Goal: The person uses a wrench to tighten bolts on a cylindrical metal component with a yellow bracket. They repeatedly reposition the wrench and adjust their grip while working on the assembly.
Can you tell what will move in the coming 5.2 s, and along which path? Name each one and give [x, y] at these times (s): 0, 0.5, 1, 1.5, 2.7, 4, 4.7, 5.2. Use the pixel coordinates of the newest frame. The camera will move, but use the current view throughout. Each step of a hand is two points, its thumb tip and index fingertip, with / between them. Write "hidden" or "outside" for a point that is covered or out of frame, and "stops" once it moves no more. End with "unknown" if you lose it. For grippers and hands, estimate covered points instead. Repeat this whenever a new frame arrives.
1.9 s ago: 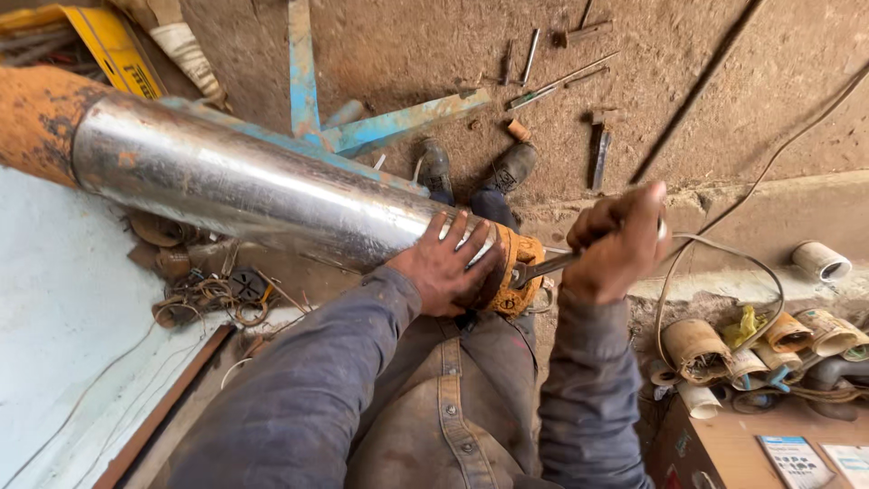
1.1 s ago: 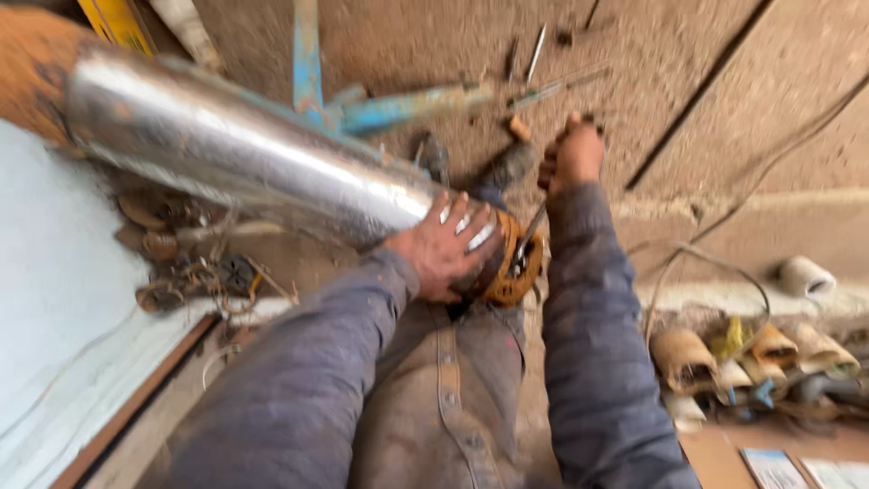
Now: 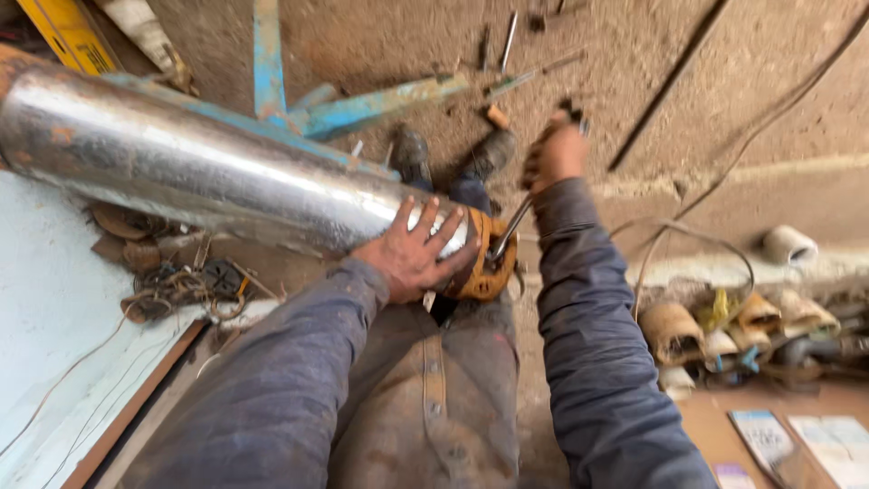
long steel wrench: [532, 194] [539, 253] [571, 196] [532, 202] [542, 192] [557, 270] [550, 197] [546, 243]
right hand: [572, 100]/[565, 126] [591, 190]/[560, 221] [616, 108]/[589, 123] [556, 117]/[537, 141] [595, 81]/[575, 120] [638, 245]/[594, 268] [607, 92]/[593, 130] [608, 179]/[565, 203]

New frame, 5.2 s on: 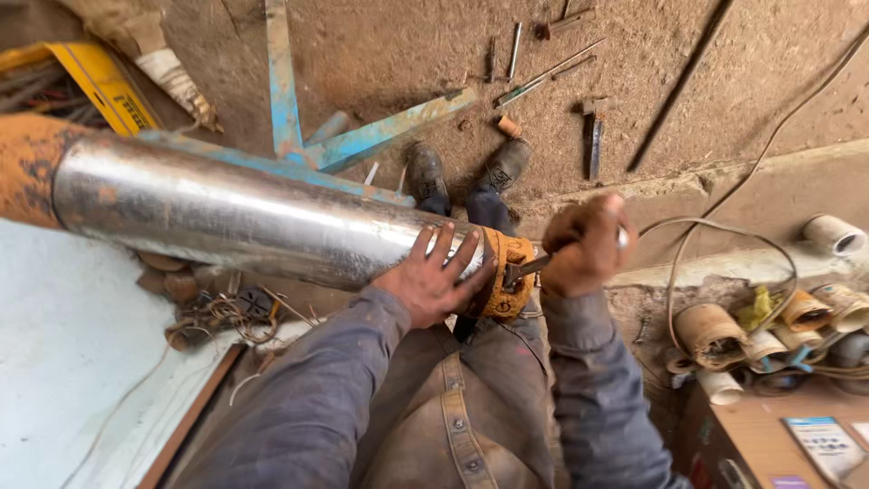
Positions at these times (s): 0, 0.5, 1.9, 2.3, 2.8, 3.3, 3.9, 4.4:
long steel wrench: [559, 257] hidden [567, 280] [537, 213] [562, 294] [572, 298] [535, 211] [564, 289]
left hand: [455, 290]/[493, 258] [430, 315]/[467, 269] [455, 293]/[495, 262] [460, 295]/[495, 259] [456, 291]/[495, 259] [460, 294]/[499, 263] [456, 296]/[497, 262] [451, 294]/[497, 267]

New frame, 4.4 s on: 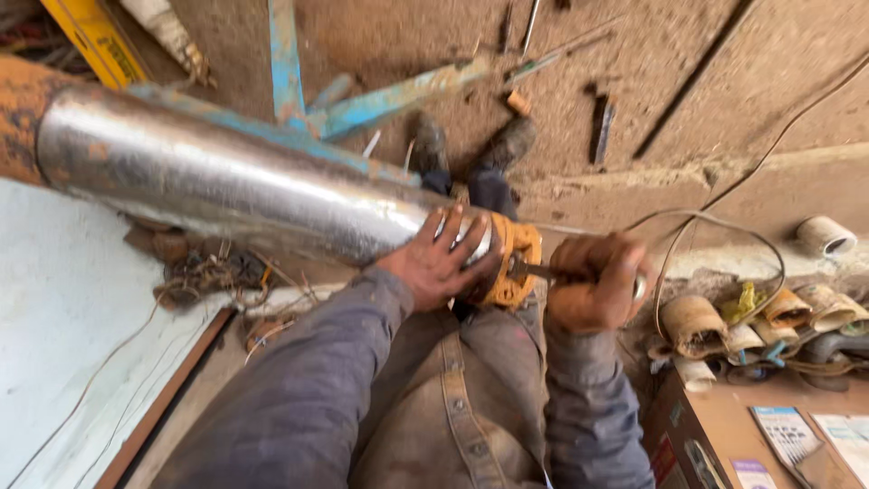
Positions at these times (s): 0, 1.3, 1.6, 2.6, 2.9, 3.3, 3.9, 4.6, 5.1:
long steel wrench: [570, 276] [564, 233] [558, 191] [557, 227] [529, 192] [567, 233] [565, 227] [573, 233] [524, 196]
right hand: [646, 251]/[605, 275] [621, 144]/[591, 188] [582, 95]/[581, 134] [611, 146]/[579, 183] [535, 85]/[543, 112] [637, 163]/[602, 204] [642, 131]/[599, 178] [658, 150]/[616, 201] [542, 72]/[545, 91]

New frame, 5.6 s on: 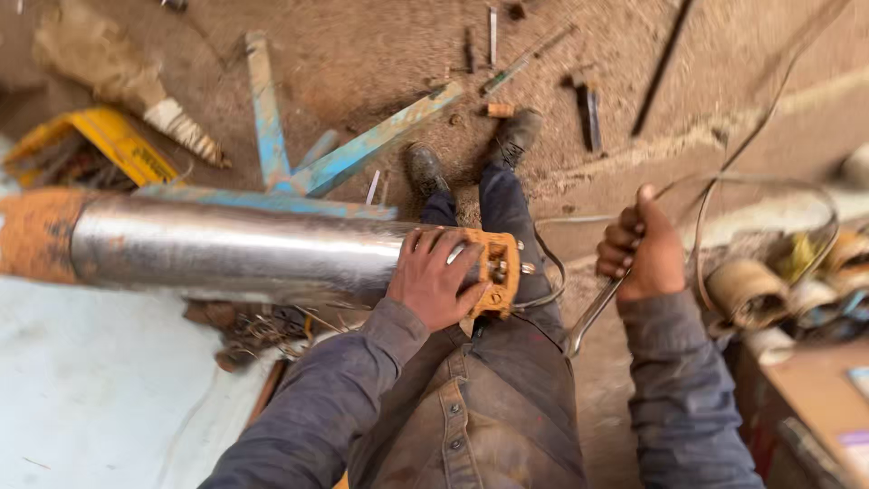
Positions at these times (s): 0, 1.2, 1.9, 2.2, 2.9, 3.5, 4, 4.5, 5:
long steel wrench: [612, 284] [457, 323] [468, 334] [482, 369] [533, 367] [502, 314] [483, 321] [481, 325] [478, 333]
left hand: [483, 289]/[476, 245] [430, 280]/[448, 237] [444, 309]/[478, 293] [443, 309]/[476, 294] [453, 310]/[510, 261] [454, 305]/[519, 261] [461, 317]/[502, 301] [463, 318]/[506, 302] [460, 316]/[504, 308]
right hand: [644, 183]/[639, 228] [458, 321]/[447, 333] [465, 355]/[457, 360] [461, 403]/[487, 366] [556, 372]/[534, 330] [515, 298]/[493, 299] [517, 344]/[498, 344] [517, 350]/[488, 351] [519, 328]/[508, 317]

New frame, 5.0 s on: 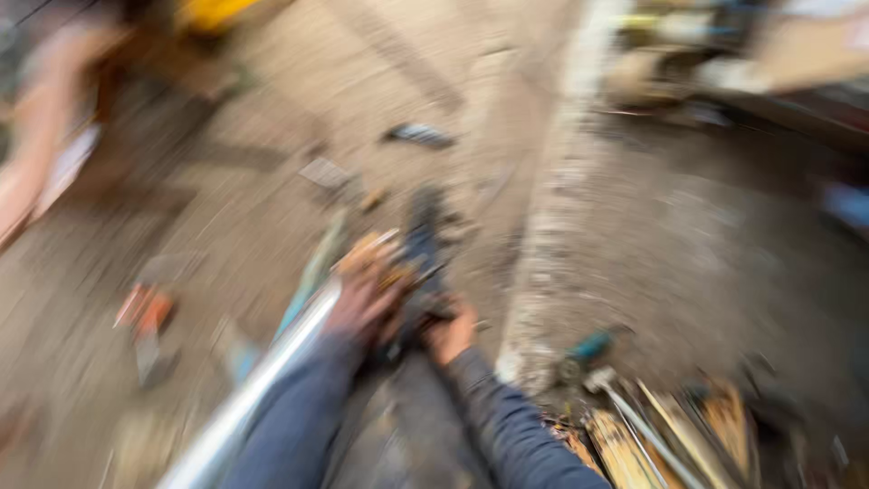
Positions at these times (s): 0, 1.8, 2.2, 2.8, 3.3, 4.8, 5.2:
left hand: [404, 310]/[411, 272] [420, 248]/[423, 226] unknown
right hand: [457, 274]/[435, 275] [374, 217]/[398, 197] [311, 216]/[334, 165] [431, 318]/[446, 284] [436, 320]/[444, 323] [478, 295]/[457, 265] [462, 283]/[448, 256]

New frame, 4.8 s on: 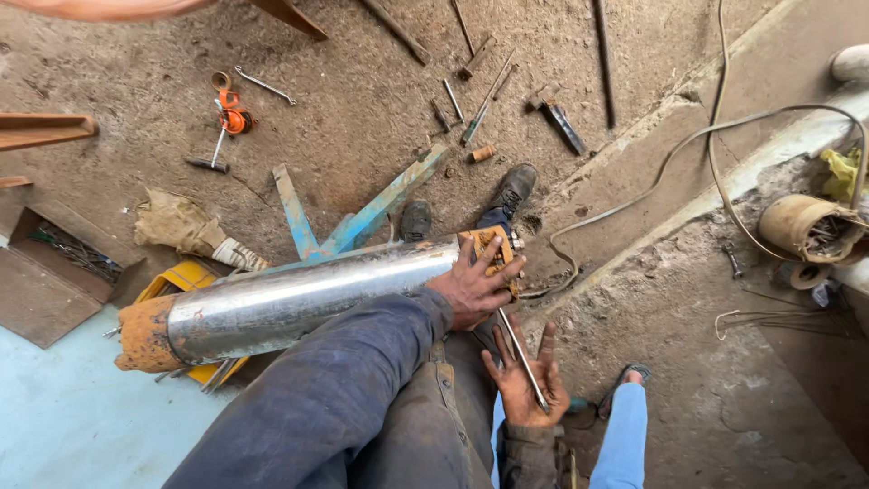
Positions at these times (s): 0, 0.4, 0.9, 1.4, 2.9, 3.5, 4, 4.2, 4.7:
long steel wrench: [520, 353] [527, 357] [525, 338] [514, 339] [510, 341] [517, 357] [525, 366] [527, 358] [523, 332]
right hand: [554, 362]/[550, 320] [559, 356]/[554, 315] [557, 328]/[549, 292] [508, 344]/[501, 326] [556, 388]/[536, 367] [593, 393]/[580, 378] [585, 384]/[580, 378] [582, 355]/[577, 358] [624, 347]/[577, 311]

